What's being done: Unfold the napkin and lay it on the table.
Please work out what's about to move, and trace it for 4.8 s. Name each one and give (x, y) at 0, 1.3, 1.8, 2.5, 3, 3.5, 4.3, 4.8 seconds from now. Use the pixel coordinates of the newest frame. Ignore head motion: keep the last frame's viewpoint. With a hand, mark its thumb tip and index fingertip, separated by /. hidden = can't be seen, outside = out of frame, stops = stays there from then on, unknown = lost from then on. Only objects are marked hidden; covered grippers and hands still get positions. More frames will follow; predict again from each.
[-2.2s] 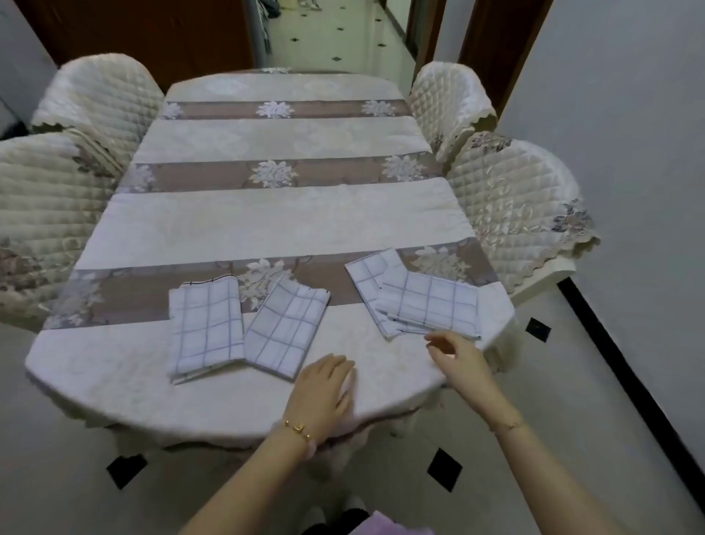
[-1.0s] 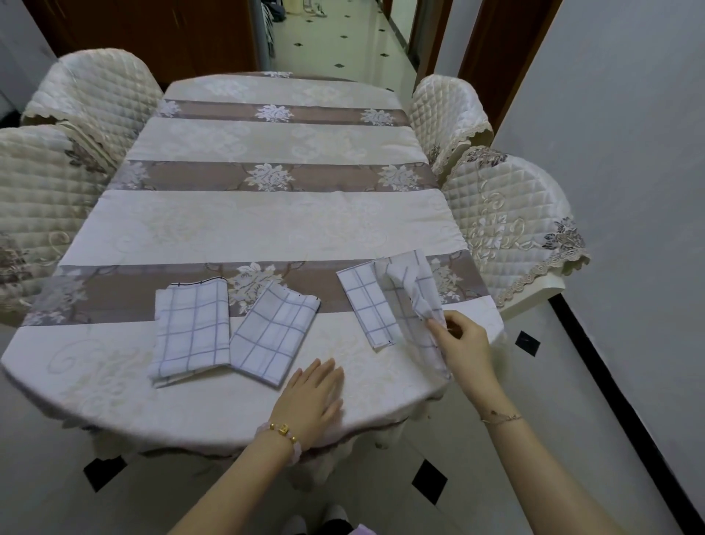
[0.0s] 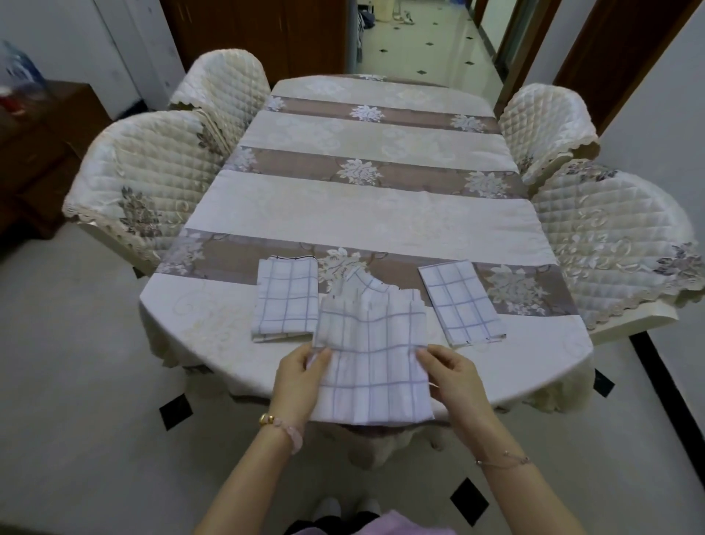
white checkered cloth napkin: (371, 355) (345, 371) (358, 337) (325, 414) (295, 408) (303, 404) (351, 378) (362, 364)
left hand: (332, 344)/(335, 356) (361, 405)/(367, 405) (293, 322)/(295, 316) (226, 412)/(229, 398) (217, 395)/(226, 387) (220, 346)/(229, 341) (300, 307)/(294, 299) (409, 393)/(390, 362)
right hand: (415, 352)/(406, 355) (396, 396)/(385, 399) (420, 373)/(414, 363) (392, 353)/(388, 356) (374, 382)/(370, 373) (365, 350)/(357, 351) (415, 379)/(407, 378) (389, 374)/(392, 386)

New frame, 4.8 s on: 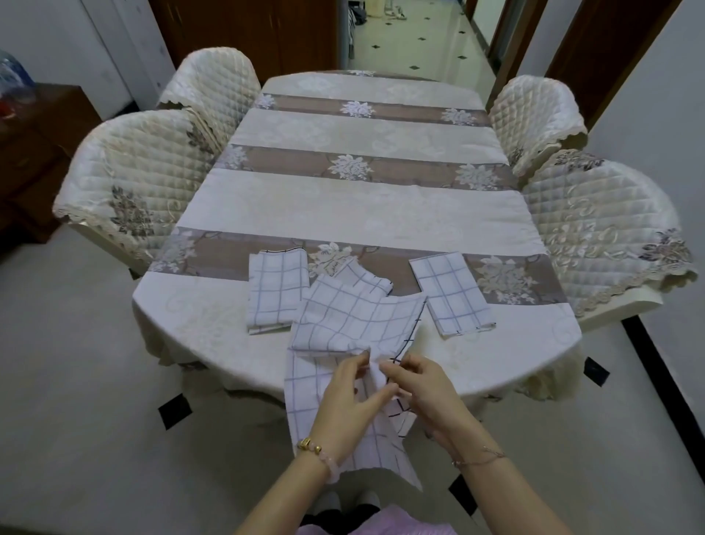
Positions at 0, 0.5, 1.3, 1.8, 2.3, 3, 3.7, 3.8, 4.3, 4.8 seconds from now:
white checkered cloth napkin: (350, 353) (353, 388) (202, 453) outside outside outside (36, 104) (53, 88) (154, 2) (257, 40)
left hand: (397, 381)/(379, 351) (282, 322)/(286, 332) outside outside outside outside (2, 81)/(7, 84) (22, 66)/(25, 67) outside (282, 14)/(282, 22)
right hand: (377, 363)/(381, 375) (425, 329)/(415, 330) (315, 332)/(317, 345) (104, 418)/(124, 429) outside/(3, 330) (2, 168)/outside (97, 91)/(93, 97) (110, 76)/(105, 79) outside (258, 41)/(254, 45)

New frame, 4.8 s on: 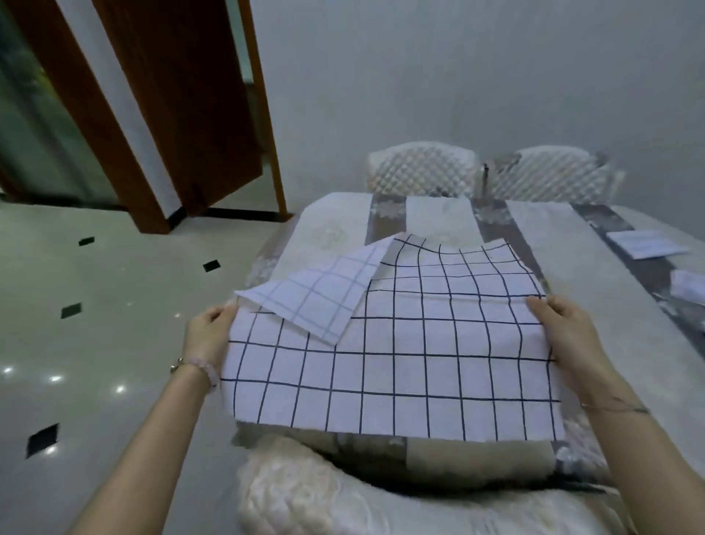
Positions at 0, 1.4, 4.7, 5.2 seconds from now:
white checkered cloth napkin: (394, 342) (401, 355) stops
left hand: (237, 303)/(246, 312) (384, 376)/(383, 377) unknown
right hand: (526, 298)/(521, 310) (465, 346)/(461, 334) unknown

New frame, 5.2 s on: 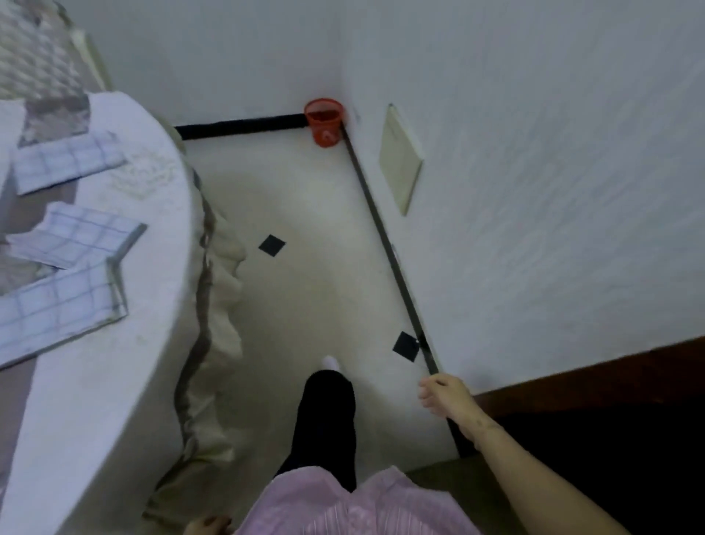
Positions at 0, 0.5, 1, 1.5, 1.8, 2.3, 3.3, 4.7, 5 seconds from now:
white checkered cloth napkin: (68, 161) (68, 161) (68, 161) (68, 161) (72, 161) (70, 136) (138, 133) (151, 138) (141, 166)
right hand: (426, 383)/(417, 385) (384, 280)/(386, 283) (228, 125)/(225, 132) (110, 123)/(94, 130) (94, 143)/(90, 148) (84, 121)/(96, 128) (94, 95)/(94, 108) (99, 103)/(106, 111) (95, 103)/(101, 120)

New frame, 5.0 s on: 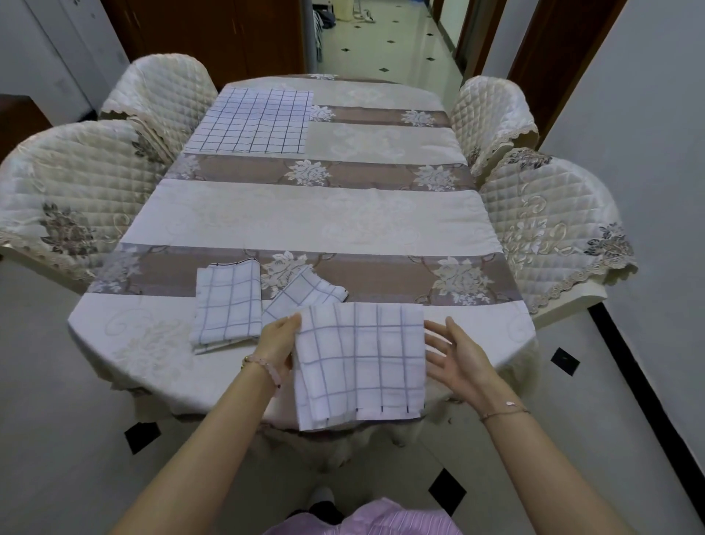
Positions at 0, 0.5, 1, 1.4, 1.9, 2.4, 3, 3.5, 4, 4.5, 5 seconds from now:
white checkered cloth napkin: (360, 364) (347, 366) (345, 366) (334, 353) (342, 339) (360, 324) (361, 324) (372, 340) (384, 336) (385, 399) (558, 514)
left hand: (300, 317)/(310, 323) (291, 344)/(288, 344) (307, 370)/(310, 363) (277, 330)/(281, 329) (246, 278)/(243, 277) (350, 395)/(354, 360) (401, 395)/(398, 368) (401, 349)/(407, 357) (279, 221)/(283, 226) (331, 265)/(330, 277) (516, 373)/(505, 386)
right hand: (439, 318)/(418, 324) (416, 361)/(410, 358) (350, 364)/(351, 337) (391, 326)/(390, 331) (424, 279)/(419, 285) (456, 299)/(448, 310) (431, 386)/(430, 390) (455, 383)/(448, 377) (529, 315)/(516, 308) (519, 424)/(516, 412) outside

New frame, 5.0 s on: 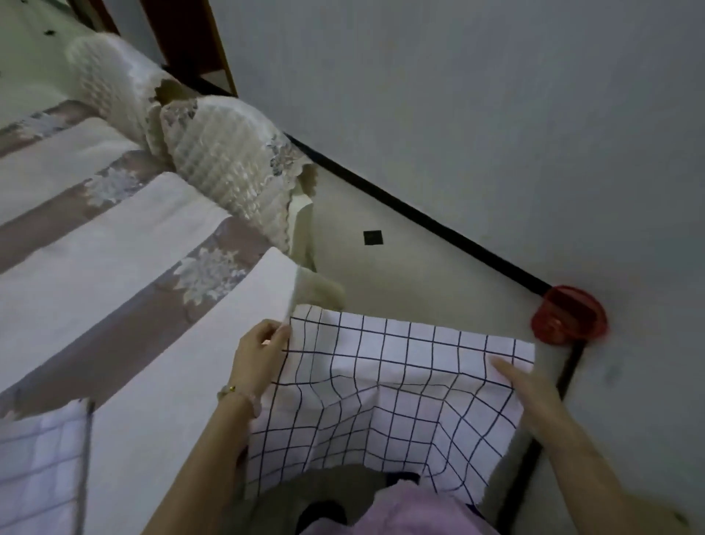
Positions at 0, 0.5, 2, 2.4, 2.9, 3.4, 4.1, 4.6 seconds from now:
white checkered cloth napkin: (380, 397) (462, 272) (204, 18) (121, 58) (70, 104) (44, 136) (57, 138) (38, 146)
left hand: (289, 324)/(290, 342) (384, 233)/(382, 250) (142, 10)/(154, 18) (29, 67)/(40, 77) (20, 149)/(26, 149) (7, 185)/(7, 190) (74, 175)/(71, 186) (54, 188)/(52, 198)
right hand: (489, 357)/(493, 349) (549, 257)/(542, 256) outside (60, 2)/(61, 14) outside outside (4, 108)/(1, 116) outside

